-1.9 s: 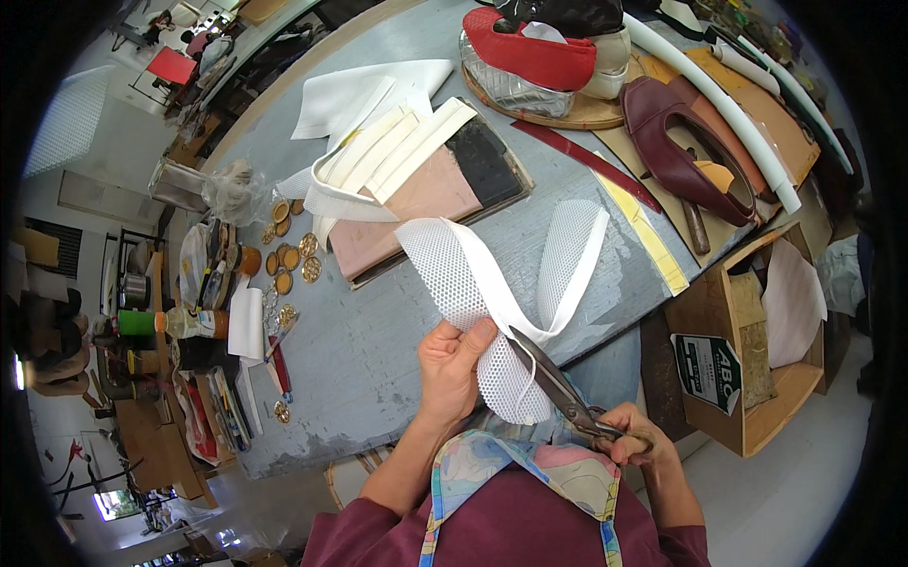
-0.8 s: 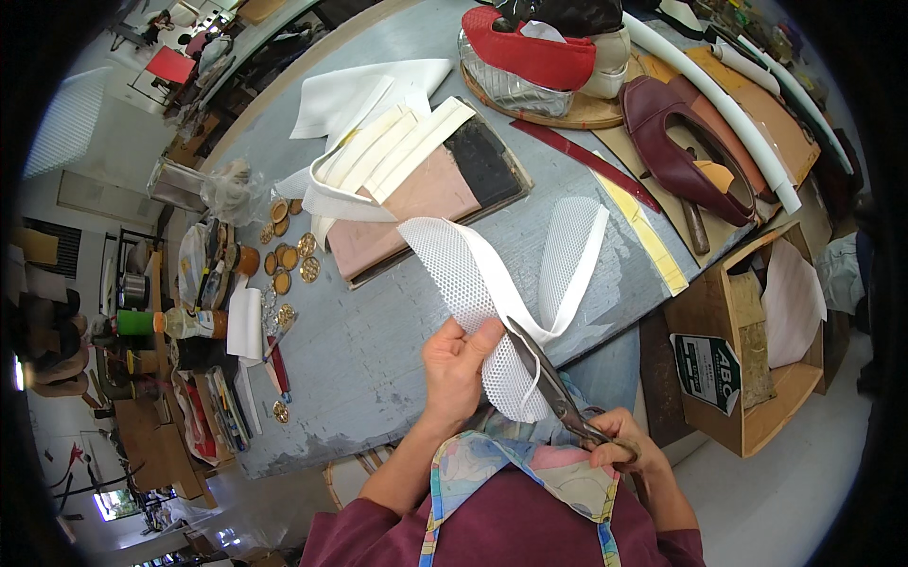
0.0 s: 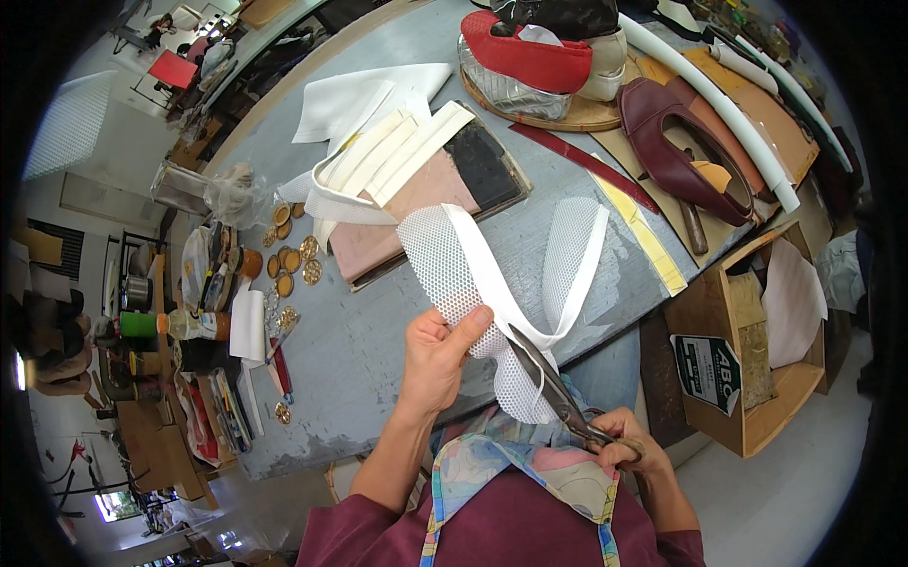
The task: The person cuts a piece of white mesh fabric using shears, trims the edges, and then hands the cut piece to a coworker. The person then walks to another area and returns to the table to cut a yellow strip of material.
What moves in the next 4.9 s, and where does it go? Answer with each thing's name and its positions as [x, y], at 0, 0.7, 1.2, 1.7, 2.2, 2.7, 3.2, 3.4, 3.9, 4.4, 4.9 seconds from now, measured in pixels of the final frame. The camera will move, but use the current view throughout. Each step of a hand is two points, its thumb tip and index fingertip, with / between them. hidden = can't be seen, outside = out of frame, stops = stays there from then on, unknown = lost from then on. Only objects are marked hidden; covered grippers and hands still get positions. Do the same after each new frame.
left hand: [483, 311]/[490, 299] [486, 323]/[491, 305] [496, 335]/[501, 311] [498, 341]/[505, 318] [478, 308]/[487, 299] [469, 314]/[479, 297] [487, 322]/[495, 307] [483, 324]/[493, 305] [476, 326]/[494, 312] [470, 311]/[486, 292] [462, 299]/[478, 282]
right hand: [594, 465]/[608, 453] [595, 470]/[615, 456] [614, 467]/[609, 455] [605, 469]/[605, 458] [594, 469]/[604, 461] [604, 467]/[603, 451] [620, 460]/[602, 453] [606, 464]/[600, 455] [596, 464]/[600, 454] [578, 472]/[597, 457] [585, 470]/[597, 454]

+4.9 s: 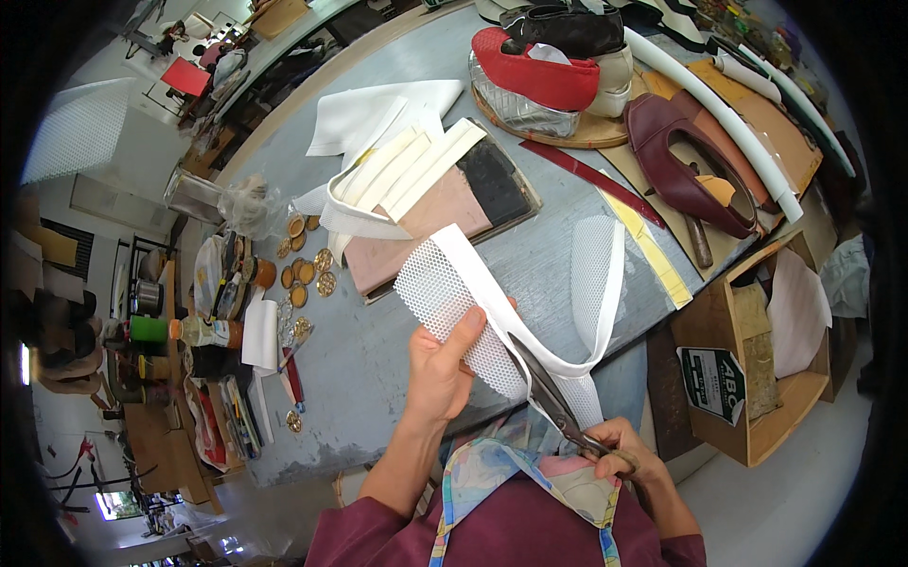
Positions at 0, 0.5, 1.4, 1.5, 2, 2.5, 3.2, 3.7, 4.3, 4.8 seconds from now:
white mesh shoe upper: [516, 326] [518, 325] [520, 324] [520, 324] [526, 323] [539, 331] [537, 314] [535, 315] [510, 338] [545, 369]
large metal shears: [558, 410] [562, 409] [559, 408] [560, 408] [560, 408] [560, 403] [572, 407] [570, 406] [553, 385] [534, 387]
left hand: [475, 312]/[490, 296] [491, 319]/[508, 305] [478, 320]/[498, 302] [483, 324]/[502, 306] [474, 314]/[493, 296] [490, 319]/[497, 299] [467, 291]/[482, 273] [469, 286]/[486, 272] [460, 280]/[458, 262] [491, 275]/[490, 251]
right hand: [592, 478]/[603, 463] [609, 471]/[606, 461] [591, 476]/[599, 463] [595, 473]/[599, 460] [579, 476]/[596, 463] [592, 469]/[594, 459] [613, 474]/[607, 468] [621, 474]/[608, 467] [581, 433]/[587, 448] [550, 417]/[568, 437]

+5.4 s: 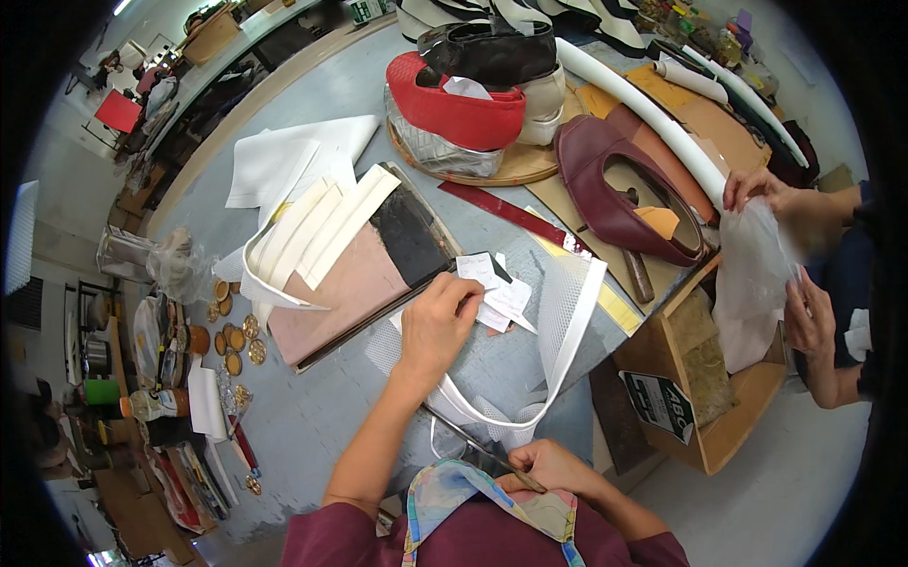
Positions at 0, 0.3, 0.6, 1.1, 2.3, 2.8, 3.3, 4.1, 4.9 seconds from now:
paper tag with black swatch: [477, 269] [477, 269] [479, 273] [448, 327] [416, 322] [416, 322] [416, 322] hidden hidden
paper tag with white swatch: [509, 298] [509, 298] [509, 298] [509, 298] [509, 294] [487, 302] [438, 282] [466, 348] [466, 348]
left hand: [476, 299]/[473, 286] [467, 311]/[465, 301] [467, 298]/[466, 286] [428, 355]/[432, 349] [500, 303]/[491, 280] [471, 299]/[474, 276] [413, 277]/[410, 247] [479, 311]/[484, 295] [482, 305]/[485, 294]

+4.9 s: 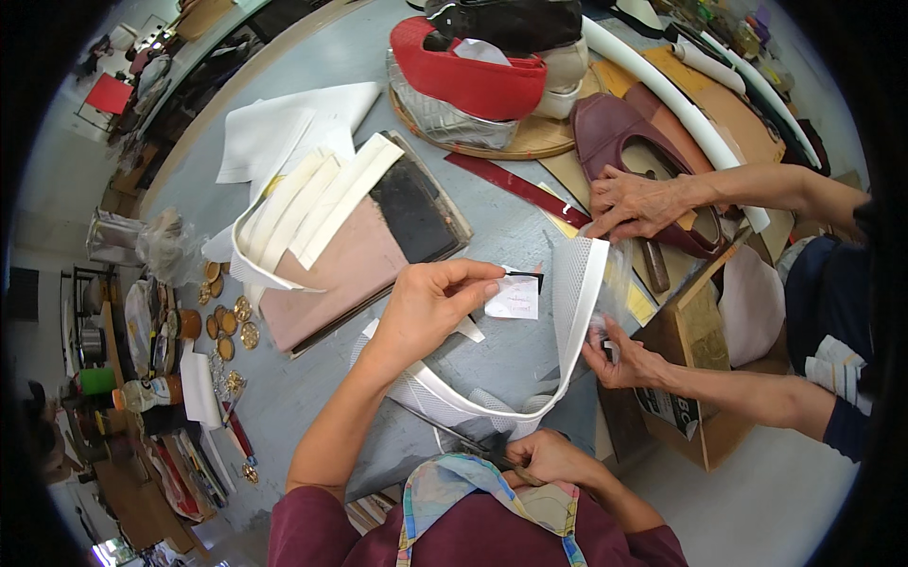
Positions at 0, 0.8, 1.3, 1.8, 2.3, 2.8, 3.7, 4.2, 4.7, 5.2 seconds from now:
paper tag with black swatch: [514, 296] [457, 315] [459, 316] [461, 316] [464, 317] [464, 317] [464, 317] [464, 317] [464, 317] hidden
paper tag with pink swatch: hidden [513, 290] [513, 290] [514, 293] [506, 289] [476, 293] [471, 302] [468, 308] [441, 318] [450, 318]
left hand: [492, 290]/[495, 276] [438, 301]/[443, 282] [471, 299]/[478, 271] [509, 309]/[524, 264] [483, 281]/[487, 271] [452, 295]/[456, 272] [446, 308]/[448, 280] [445, 313]/[445, 283] [414, 329]/[408, 292] [445, 331]/[444, 295]

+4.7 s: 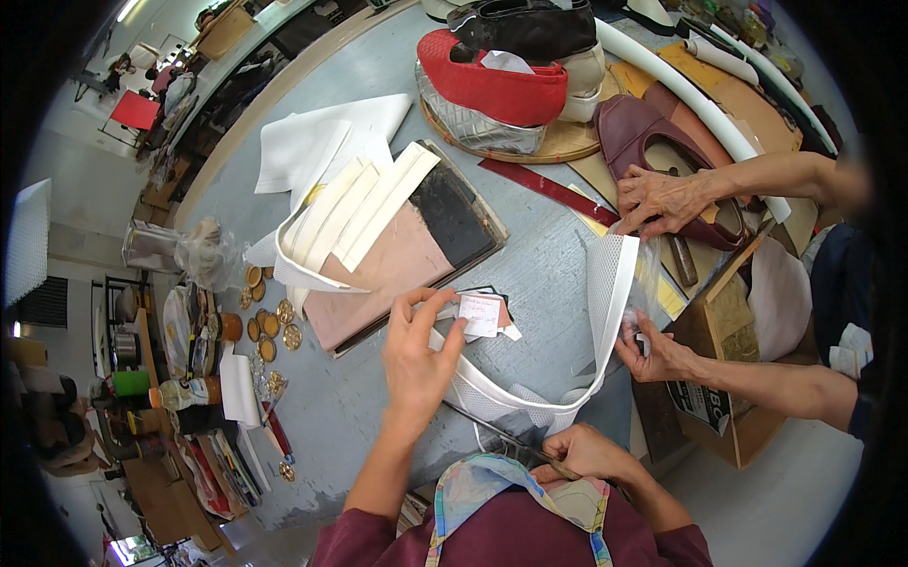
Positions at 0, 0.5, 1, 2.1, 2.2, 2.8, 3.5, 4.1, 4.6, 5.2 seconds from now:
large metal shears: [514, 441] [511, 441] [504, 442] hidden hidden hidden hidden hidden hidden [477, 425]
maroon leather shoe upper: [638, 139] [638, 139] [638, 139] [643, 134] [640, 135] [666, 145] [647, 99] [652, 111] stops
left hand: [455, 326]/[449, 291] [484, 329]/[483, 295] [642, 282]/[654, 268] [679, 189]/[677, 168] [678, 194]/[678, 170] [688, 181]/[690, 164] [651, 128]/[665, 97] [449, 326]/[456, 294] [411, 388]/[413, 360] [424, 391]/[420, 373]
right hand: [529, 480]/[573, 468] [524, 479]/[564, 465] [517, 472]/[554, 459] [522, 460]/[529, 456] [521, 461]/[525, 456] [521, 463]/[512, 456] [501, 441]/[498, 433] [499, 421]/[505, 419] [488, 455]/[519, 451] [488, 468]/[522, 464]

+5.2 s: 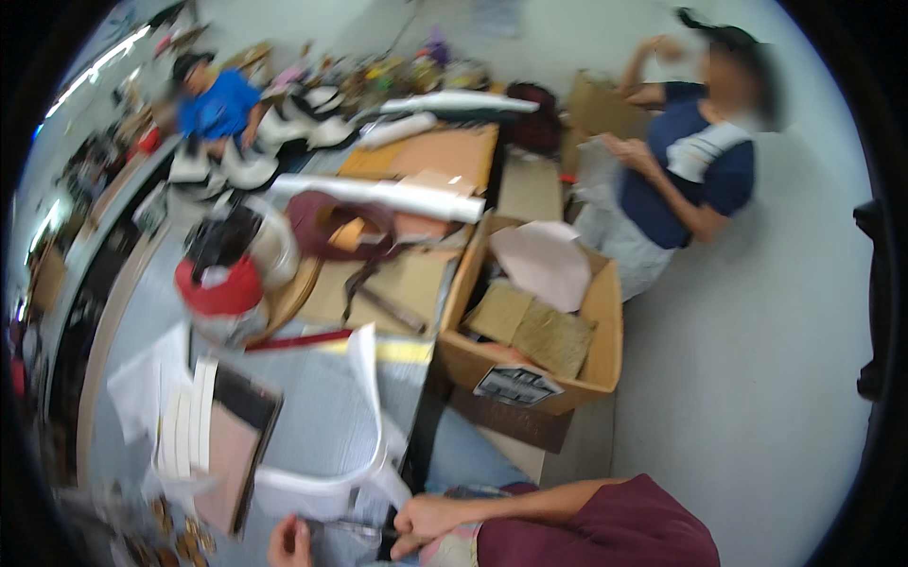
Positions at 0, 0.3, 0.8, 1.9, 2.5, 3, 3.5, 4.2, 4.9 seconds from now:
white mesh shoe upper: [363, 476] [363, 476] [363, 476] [360, 478] [367, 475] [379, 476] [381, 477] [386, 481] [397, 483]
large metal shears: [362, 530] [375, 527] [380, 526] [396, 510] [391, 513] [390, 512] [393, 510] [385, 510] [384, 510]
left hand: [302, 526]/[295, 517] [295, 523]/[280, 512] [290, 511]/[272, 500] [276, 500]/[254, 479] [288, 503]/[266, 484] [301, 502]/[277, 482] [301, 502]/[272, 481] [294, 501]/[262, 482] [306, 504]/[277, 481]
right hand: [396, 553]/[424, 535] [414, 552]/[446, 525] [420, 552]/[450, 519] [453, 528]/[467, 520] [447, 527]/[463, 524] [441, 517]/[458, 520] [442, 522]/[455, 520] stops

